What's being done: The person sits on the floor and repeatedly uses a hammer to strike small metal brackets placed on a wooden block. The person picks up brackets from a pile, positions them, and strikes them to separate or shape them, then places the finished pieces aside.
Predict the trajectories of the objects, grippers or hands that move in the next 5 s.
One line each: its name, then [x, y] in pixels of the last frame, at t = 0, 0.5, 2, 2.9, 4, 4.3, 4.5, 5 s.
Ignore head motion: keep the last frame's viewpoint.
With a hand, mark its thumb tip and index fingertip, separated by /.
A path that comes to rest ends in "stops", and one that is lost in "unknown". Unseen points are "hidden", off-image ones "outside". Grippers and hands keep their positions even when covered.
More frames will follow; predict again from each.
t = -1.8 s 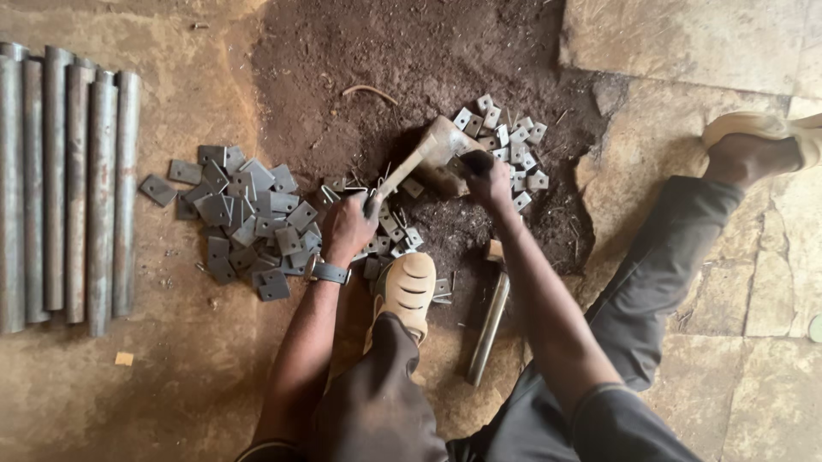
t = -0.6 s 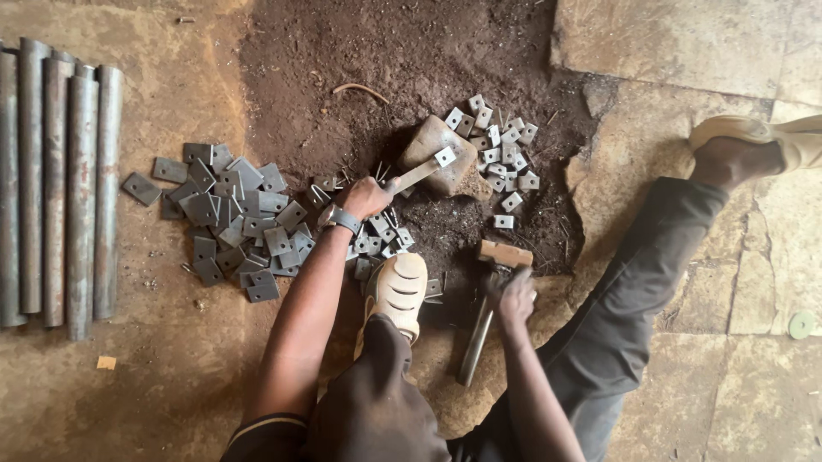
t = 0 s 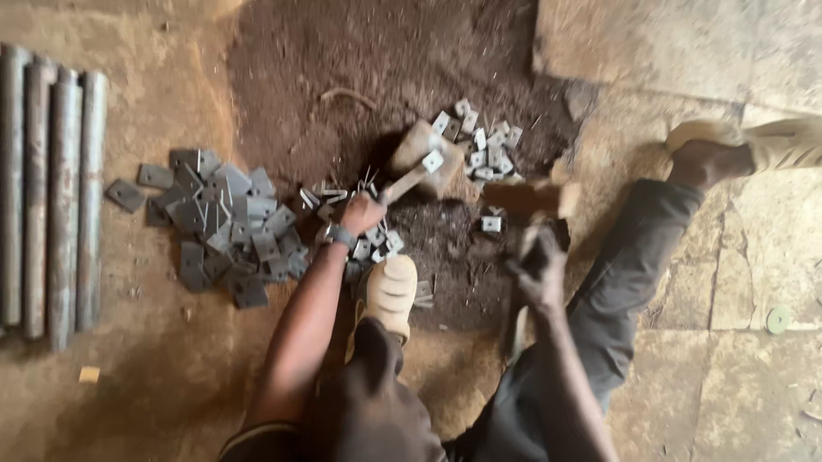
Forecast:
steel-handled sledge hammer: [529, 244] [467, 197] [477, 279] [481, 295] stops
flat metal bar: [405, 182] [407, 185] [412, 179] [366, 151] [399, 187] stops
small folded metal bracket: hidden hidden hidden [390, 193] [432, 167] stops
left hand: [391, 186]/[372, 208] [394, 188]/[377, 213] [395, 193]/[386, 199] [341, 182]/[335, 195] [380, 192]/[367, 211] [387, 182]/[364, 203] stops
right hand: [510, 258]/[525, 234] [463, 192]/[482, 168] [462, 274]/[483, 257] [388, 192]/[406, 190] [439, 163]/[420, 155] [430, 159]/[409, 155] [455, 176]/[449, 153] [469, 284]/[469, 284]

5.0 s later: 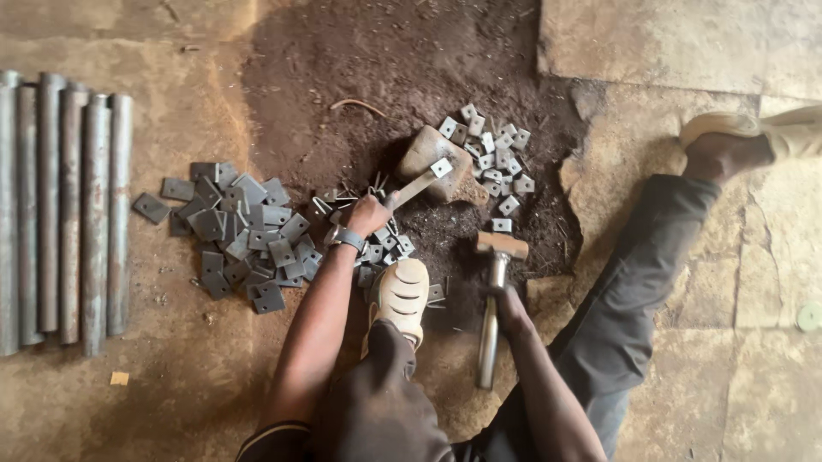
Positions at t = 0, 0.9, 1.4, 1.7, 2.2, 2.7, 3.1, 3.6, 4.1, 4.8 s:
steel-handled sledge hammer: [495, 293] [490, 190] [484, 194] [532, 143] [489, 252] [487, 301] [489, 295] stops
flat metal bar: [412, 189] [419, 186] [418, 188] [417, 189] [419, 185] [429, 165] [362, 148] [393, 188] [404, 191] [410, 186]
left hand: [402, 185]/[380, 208] [403, 189]/[389, 214] [402, 198]/[386, 216] [402, 198]/[387, 219] [401, 201]/[388, 206] [413, 171]/[401, 177] [343, 184]/[341, 196] [369, 210]/[363, 224] [383, 200]/[371, 221] [398, 187]/[375, 211]
right hand: [482, 285]/[482, 285] [473, 196]/[489, 179] [471, 185]/[476, 181] [500, 170]/[520, 150] [474, 256]/[492, 236] [459, 257]/[471, 239] [382, 222]/[399, 219] [442, 175]/[444, 160] [448, 160]/[442, 151] [484, 206]/[486, 187]

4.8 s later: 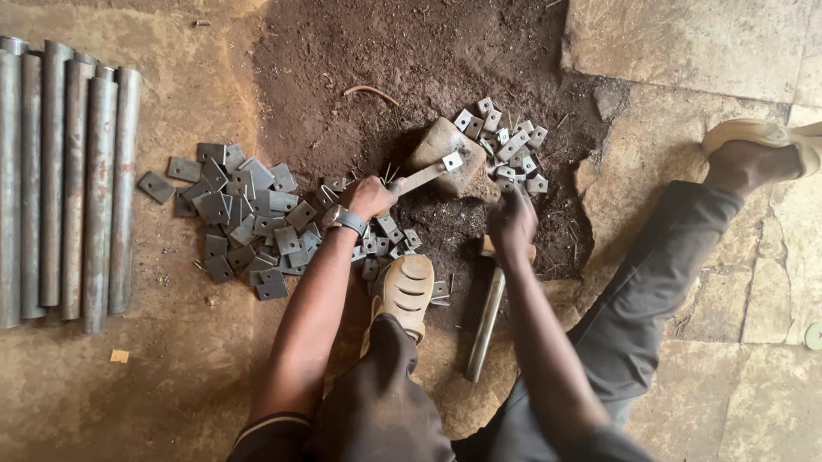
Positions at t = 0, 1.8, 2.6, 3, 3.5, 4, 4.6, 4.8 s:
steel-handled sledge hammer: [493, 298] [492, 195] [502, 244] [500, 304] [495, 297] stops
flat metal bar: [420, 178] [424, 181] [424, 181] [454, 153] [373, 138] [393, 159] [404, 184] [400, 183]
small folded metal bracket: [452, 162] [452, 161] [453, 158] [485, 138] hidden hidden hidden hidden
small folded metal bracket: hidden hidden hidden hidden hidden [451, 192] [451, 153] [458, 163]
left hand: [407, 179]/[382, 202] [409, 188]/[391, 208] [405, 192]/[392, 203] [429, 170]/[425, 159] [354, 179]/[353, 187] [368, 197]/[360, 207] [377, 209]/[372, 220] [374, 208]/[368, 218]
right hand: [495, 203]/[498, 185] [481, 190]/[489, 180] [481, 258]/[502, 238] [480, 270]/[495, 246] [410, 234]/[418, 233] [454, 199]/[453, 179] [450, 154]/[453, 151] [461, 149]/[457, 154]

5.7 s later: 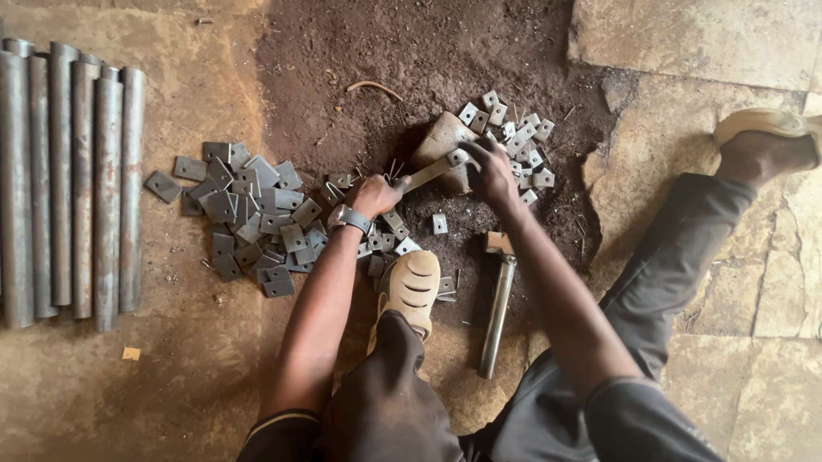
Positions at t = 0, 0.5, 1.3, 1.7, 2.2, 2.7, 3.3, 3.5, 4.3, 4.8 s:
steel-handled sledge hammer: [502, 293] [504, 288] [529, 175] [601, 135] [536, 150] [499, 224] [498, 295] stops
flat metal bar: [426, 175] [427, 177] [432, 177] [431, 179] [430, 178] [429, 180] [456, 149] [454, 143] [408, 158] [417, 190]
small folded metal bracket: [456, 158] [457, 157] [459, 156] [458, 157] [458, 155] [457, 157] [493, 127] hidden hidden hidden
small folded metal bracket: [439, 223] [439, 223] [439, 223] [439, 223] [439, 223] [439, 223] [439, 223] [439, 223] [468, 167] [461, 161]
left hand: [413, 177]/[386, 199] [418, 177]/[393, 200] [415, 188]/[395, 207] [415, 192]/[398, 212] [414, 187]/[397, 207] [416, 187]/[398, 208] [432, 168]/[426, 154] [429, 171]/[425, 154] [382, 191]/[378, 206] [398, 203]/[391, 218]
right hand: [467, 162]/[458, 144] [493, 280]/[498, 280] [521, 159]/[528, 157] [542, 155]/[575, 135] [509, 178]/[533, 153] [481, 236]/[498, 219] [476, 247]/[492, 228] [460, 236]/[473, 220] [466, 170]/[470, 157] [452, 165]/[450, 151]

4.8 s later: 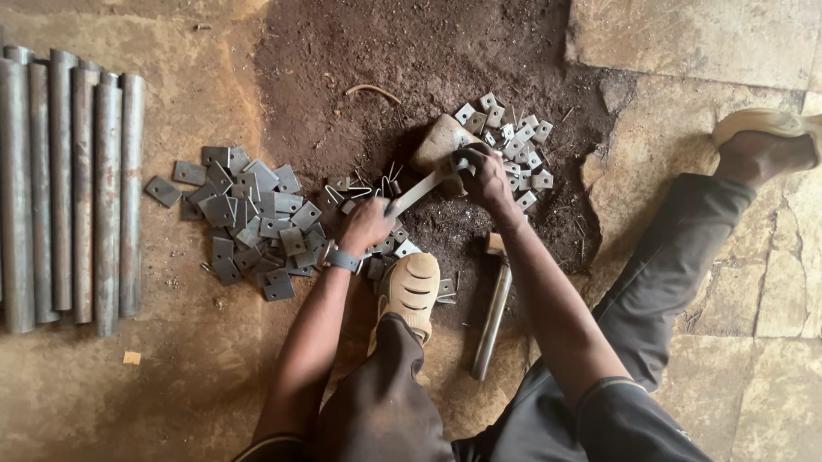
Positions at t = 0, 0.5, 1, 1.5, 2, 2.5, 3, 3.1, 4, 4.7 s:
steel-handled sledge hammer: [500, 294] [500, 294] [505, 287] [746, 198] [538, 153] [495, 193] [501, 191] [497, 201] [506, 294] [506, 294]
flat metal bar: [416, 193] [425, 180] [425, 180] [427, 182] [431, 181] [429, 182] [429, 181] [429, 182] [438, 114] [397, 157]
left hand: [397, 206]/[391, 221] [413, 182]/[389, 205] [411, 184]/[391, 207] [413, 187]/[391, 206] [416, 191]/[397, 208] [417, 190]/[398, 210] [412, 191]/[398, 213] [409, 194]/[397, 214] [410, 160]/[403, 170] [374, 196]/[367, 210]
right hand: [451, 167]/[449, 154] [475, 176]/[479, 154] [491, 276]/[492, 276] [661, 199]/[696, 161] [522, 172]/[539, 148] [482, 192]/[494, 175] [490, 192]/[497, 177] [486, 221]/[502, 194] [436, 239]/[443, 228] [445, 182]/[447, 174]

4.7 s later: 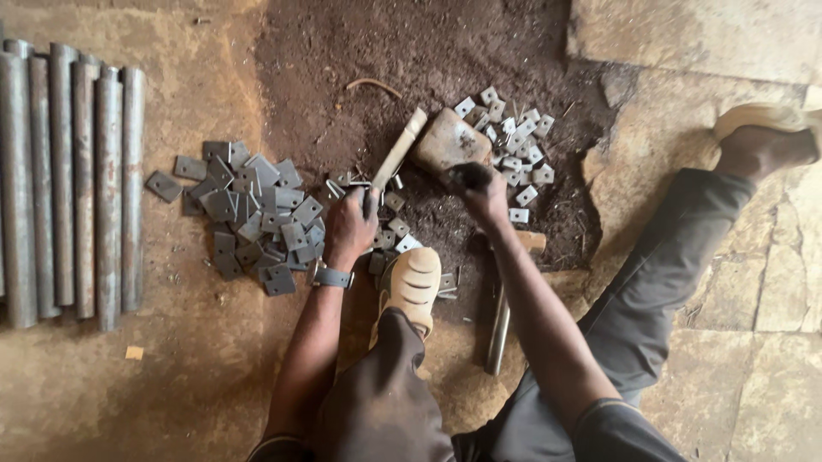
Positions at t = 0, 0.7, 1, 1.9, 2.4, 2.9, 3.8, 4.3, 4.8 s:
steel-handled sledge hammer: [505, 290] [505, 290] [505, 290] [510, 284] [756, 194] [529, 160] [518, 164] [506, 283] [511, 281]
flat metal bar: [398, 151] [414, 181] [422, 179] [429, 173] [428, 176] [430, 175] [431, 176] [457, 154] [407, 117]
small folded metal bracket: [455, 177] [462, 155] [455, 157] [458, 153] [458, 154] [458, 154] [459, 154] [493, 134] hidden
left hand: [375, 191]/[368, 205] [395, 195]/[384, 213] [408, 185]/[393, 210] [415, 175]/[394, 194] [417, 178]/[396, 200] [413, 182]/[397, 208] [414, 189]/[399, 203] [423, 181]/[421, 167] [384, 161]/[380, 161]
right hand: [446, 177]/[448, 169] [457, 158]/[462, 143] [449, 154]/[443, 148] [496, 273]/[497, 270] [685, 180]/[751, 151] [507, 181]/[527, 157] [494, 175]/[511, 157] [490, 277]/[522, 251] [422, 217]/[428, 203]

